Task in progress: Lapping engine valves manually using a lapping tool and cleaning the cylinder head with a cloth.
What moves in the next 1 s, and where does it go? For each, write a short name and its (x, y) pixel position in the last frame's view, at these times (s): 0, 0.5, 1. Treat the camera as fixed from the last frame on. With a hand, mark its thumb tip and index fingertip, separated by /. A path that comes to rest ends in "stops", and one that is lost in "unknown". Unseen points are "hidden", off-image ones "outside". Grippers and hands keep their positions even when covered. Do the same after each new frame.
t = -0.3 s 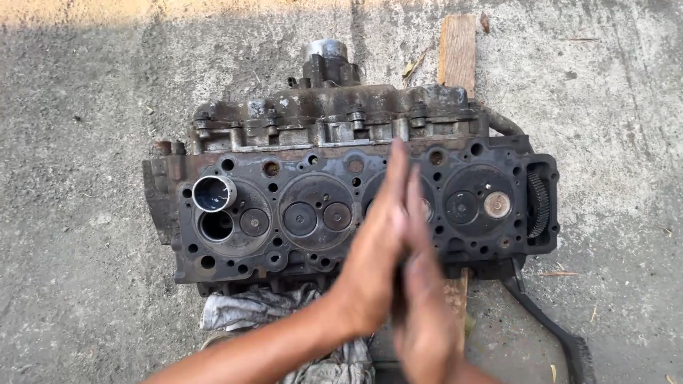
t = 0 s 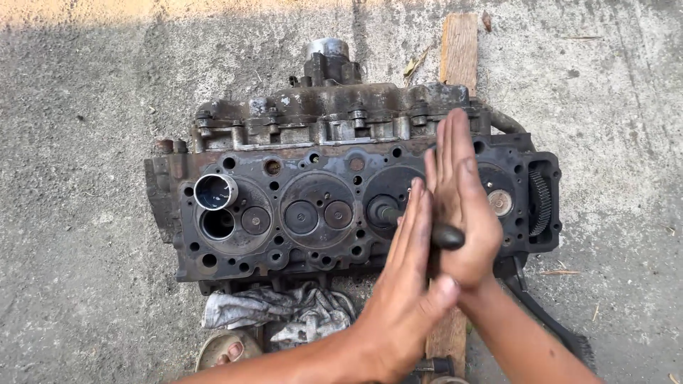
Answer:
dark-handled valve lapping tool: (425, 227) (416, 254) (370, 216)
left hand: (447, 277)/(429, 193) (450, 373)/(413, 273) (374, 231)/(368, 197)
right hand: (465, 167)/(455, 108) (539, 143)/(506, 78) (534, 242)/(509, 205)

